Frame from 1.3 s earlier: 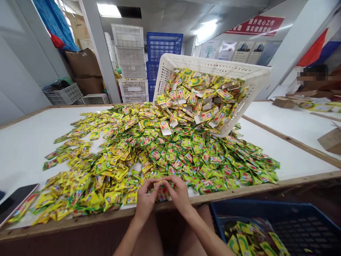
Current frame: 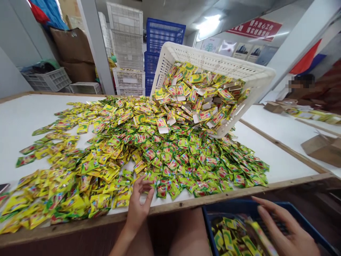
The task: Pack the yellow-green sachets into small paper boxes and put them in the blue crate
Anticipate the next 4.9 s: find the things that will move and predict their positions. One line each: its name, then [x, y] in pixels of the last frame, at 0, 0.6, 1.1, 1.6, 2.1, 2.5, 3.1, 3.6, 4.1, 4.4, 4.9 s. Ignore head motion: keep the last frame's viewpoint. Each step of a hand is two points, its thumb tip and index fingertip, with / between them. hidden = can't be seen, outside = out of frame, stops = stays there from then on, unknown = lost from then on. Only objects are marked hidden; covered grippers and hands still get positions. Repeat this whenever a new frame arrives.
small yellow-green paper box: [163, 126] [161, 126] [150, 194] [124, 193] [133, 184] [132, 184] [121, 192] [121, 191] [134, 186] [136, 192] [154, 199]
bunch of yellow-green sachets: hidden hidden hidden [139, 167] [143, 169] [145, 169] [143, 156] [133, 173] [146, 170] [156, 175] [165, 183]
left hand: [152, 189]/[147, 177] [150, 189]/[149, 181] [158, 197]/[154, 180] [127, 193]/[122, 185] [138, 187]/[136, 179] [139, 185]/[137, 179] [122, 191]/[122, 185] [124, 191]/[122, 185] [139, 187]/[136, 177] [139, 191]/[138, 182] [153, 197]/[152, 187]
right hand: [260, 213]/[253, 204] [162, 134]/[162, 130] [154, 189]/[154, 197] [140, 169]/[137, 164] [146, 168]/[146, 169] [147, 170]/[146, 163] [143, 155]/[144, 147] [133, 174]/[138, 174] [146, 170]/[148, 170] [158, 175]/[157, 174] [169, 186]/[167, 180]

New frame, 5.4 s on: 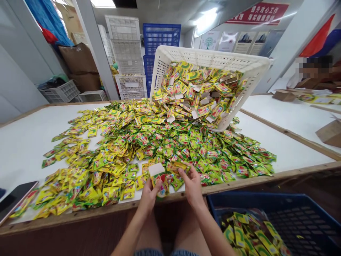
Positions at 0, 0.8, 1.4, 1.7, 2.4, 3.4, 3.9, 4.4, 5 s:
bunch of yellow-green sachets: [179, 168] [162, 171] hidden hidden hidden hidden hidden hidden hidden
left hand: [162, 180]/[161, 173] [165, 181]/[165, 174] [163, 178]/[164, 174] [160, 178]/[153, 169] [158, 178]/[159, 177] [157, 171]/[158, 172] [158, 181]/[156, 170] [148, 159]/[149, 152] [148, 182]/[146, 172]
right hand: [178, 169]/[180, 163] [164, 172]/[162, 169] [160, 175]/[162, 182] [166, 178]/[168, 171] [162, 177]/[160, 176] [161, 170]/[161, 172] [175, 176]/[172, 172] [222, 192]/[221, 187] [201, 99]/[207, 99]

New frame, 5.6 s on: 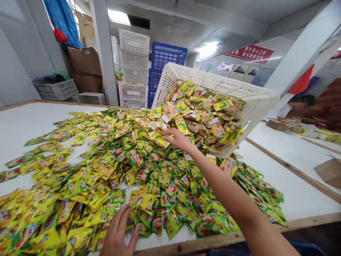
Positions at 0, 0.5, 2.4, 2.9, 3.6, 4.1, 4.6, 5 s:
small yellow-green paper box: hidden hidden hidden hidden [143, 201] [143, 201] [137, 213] [94, 218]
small yellow-green paper box: hidden hidden hidden [152, 164] [154, 186] [152, 187] [153, 192] [155, 196]
small yellow-green paper box: hidden hidden hidden [156, 144] [112, 153] [115, 200] stops
left hand: [136, 226]/[133, 208] [139, 226]/[135, 208] [128, 123]/[132, 124] [160, 157]/[163, 141] [111, 162]/[109, 151] [124, 198]/[130, 180] [134, 230]/[138, 201] [105, 214]/[111, 199]

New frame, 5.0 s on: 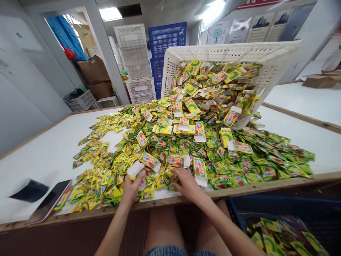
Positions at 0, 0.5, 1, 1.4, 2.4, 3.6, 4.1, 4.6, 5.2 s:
small yellow-green paper box: [139, 176] [158, 188] [161, 189] [163, 192] [171, 190] [172, 187] [173, 184] stops
bunch of yellow-green sachets: [170, 175] [174, 170] [177, 174] [179, 175] [184, 172] [168, 177] hidden hidden hidden
left hand: [145, 171]/[146, 164] [164, 183]/[166, 176] [168, 183]/[168, 175] [171, 185]/[171, 179] [176, 183]/[177, 176] [178, 185]/[176, 183] [181, 184]/[178, 173] [171, 182]/[173, 181] [172, 178]/[173, 175]
right hand: [172, 180]/[170, 171] [176, 173]/[174, 171] [180, 178]/[181, 178] [183, 178]/[181, 177] [187, 172]/[185, 168] [171, 176]/[170, 177] [176, 181]/[175, 183] [179, 179]/[174, 180] [176, 178]/[175, 176]

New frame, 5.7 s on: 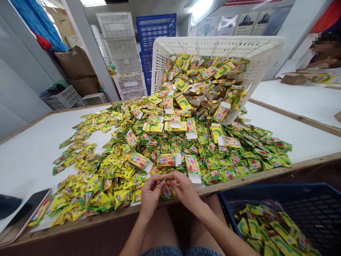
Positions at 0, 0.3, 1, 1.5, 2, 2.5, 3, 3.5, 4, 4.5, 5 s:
small yellow-green paper box: [167, 188] [235, 196] hidden hidden hidden hidden hidden hidden hidden hidden hidden
small yellow-green paper box: [192, 167] [192, 167] [168, 186] [127, 189] [138, 191] [146, 195] [154, 195] [158, 192] [158, 195] [162, 191] [164, 189]
bunch of yellow-green sachets: hidden hidden hidden [156, 179] [159, 180] [170, 172] [166, 175] [172, 178] [171, 177] [179, 169] [162, 177]
left hand: [165, 183]/[166, 179] [161, 183]/[160, 177] [171, 188]/[166, 174] [137, 189]/[135, 181] [144, 188]/[143, 180] [151, 190]/[153, 180] [159, 192]/[160, 181] [165, 195]/[164, 185] [162, 191]/[164, 181] [171, 191]/[171, 187] [175, 187]/[173, 182]
right hand: [168, 181]/[163, 180] [232, 191]/[226, 189] [180, 192]/[169, 184] [157, 188]/[156, 177] [157, 185]/[159, 179] [171, 175]/[172, 169] [173, 174]/[171, 173] [168, 183]/[166, 182] [174, 180]/[171, 173] [179, 171]/[178, 166] [170, 180]/[163, 177]

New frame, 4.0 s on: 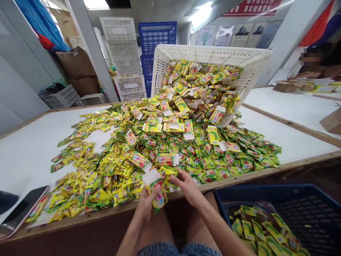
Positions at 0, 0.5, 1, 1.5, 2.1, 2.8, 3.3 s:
small yellow-green paper box: [156, 191] [160, 187] [162, 186] [160, 185] [162, 185] stops
bunch of yellow-green sachets: [169, 174] [177, 165] [160, 173] [158, 173] [160, 176] hidden hidden
left hand: [161, 186]/[162, 177] [169, 186]/[169, 183] [173, 182]/[171, 178] [169, 183]/[167, 175] [172, 185]/[171, 178] [163, 183]/[157, 174] [160, 178]/[163, 174]
right hand: [172, 176]/[169, 170] [176, 167]/[176, 162] [169, 175]/[161, 172] [162, 174]/[160, 170] [162, 175]/[163, 169] [168, 179]/[165, 175] [165, 176]/[163, 175]

